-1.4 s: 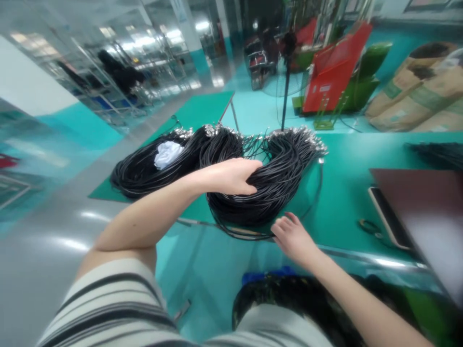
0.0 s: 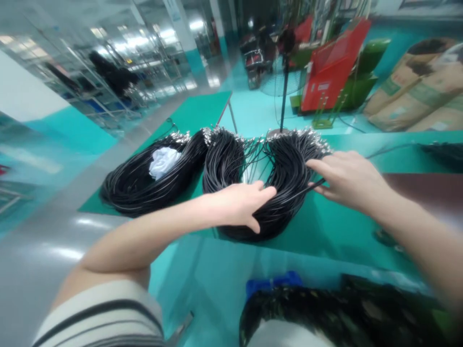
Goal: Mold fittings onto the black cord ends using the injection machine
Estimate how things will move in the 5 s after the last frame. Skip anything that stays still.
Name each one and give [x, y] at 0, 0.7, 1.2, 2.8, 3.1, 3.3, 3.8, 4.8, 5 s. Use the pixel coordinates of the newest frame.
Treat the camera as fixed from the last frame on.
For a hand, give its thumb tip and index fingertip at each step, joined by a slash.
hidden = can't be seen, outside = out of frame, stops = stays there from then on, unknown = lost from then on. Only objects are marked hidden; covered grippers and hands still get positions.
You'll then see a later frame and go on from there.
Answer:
bundle of black cords with metal tips: [262, 200] [255, 130] [261, 163] [321, 211] [374, 234] outside outside outside outside
left hand: [258, 223]/[267, 196] [249, 150]/[252, 150] [258, 177]/[269, 171] [258, 232]/[270, 233] [279, 239]/[295, 216] unknown
right hand: [314, 179]/[310, 165] [335, 198]/[336, 174] [265, 191]/[261, 197] [372, 79]/[353, 87] outside outside unknown

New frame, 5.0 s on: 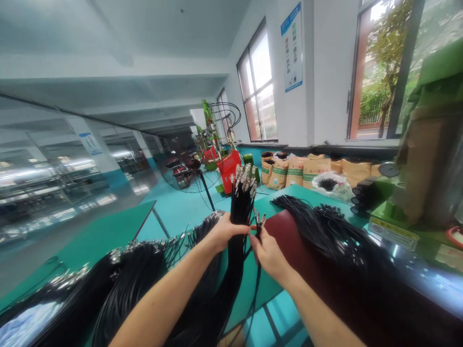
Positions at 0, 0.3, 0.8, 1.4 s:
bundle of black cords with metal tips: [232, 278] [222, 276] [230, 287] [229, 285]
left hand: [251, 231]/[250, 225] [238, 223]/[236, 222] [251, 240]/[254, 236] [251, 240]/[252, 233]
right hand: [251, 234]/[249, 232] [268, 213]/[265, 226] [258, 210]/[256, 221] [259, 206]/[266, 216]

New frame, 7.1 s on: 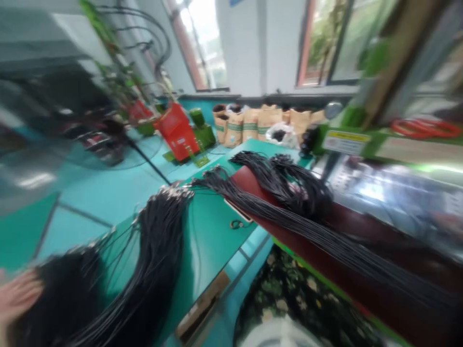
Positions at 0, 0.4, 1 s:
bundle of black cords with metal tips: hidden [384, 279] [381, 261]

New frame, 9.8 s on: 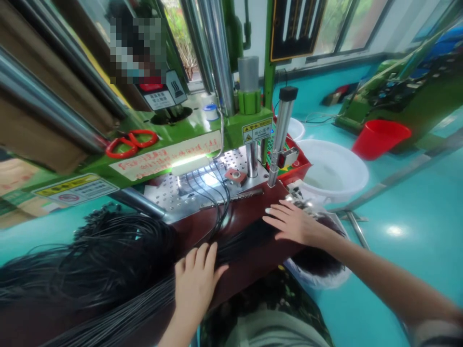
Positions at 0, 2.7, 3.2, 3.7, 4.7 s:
bundle of black cords with metal tips: [177, 281] [134, 312] stops
small bunch of black cords with molded ends: [217, 210] [219, 204] [211, 198] [232, 209] [46, 283]
long metal mold bar: [198, 175] hidden hidden [207, 177] [228, 189]
left hand: [222, 263]/[217, 244] [206, 189]/[204, 183] [194, 183]/[200, 172] [220, 189]/[230, 187] outside

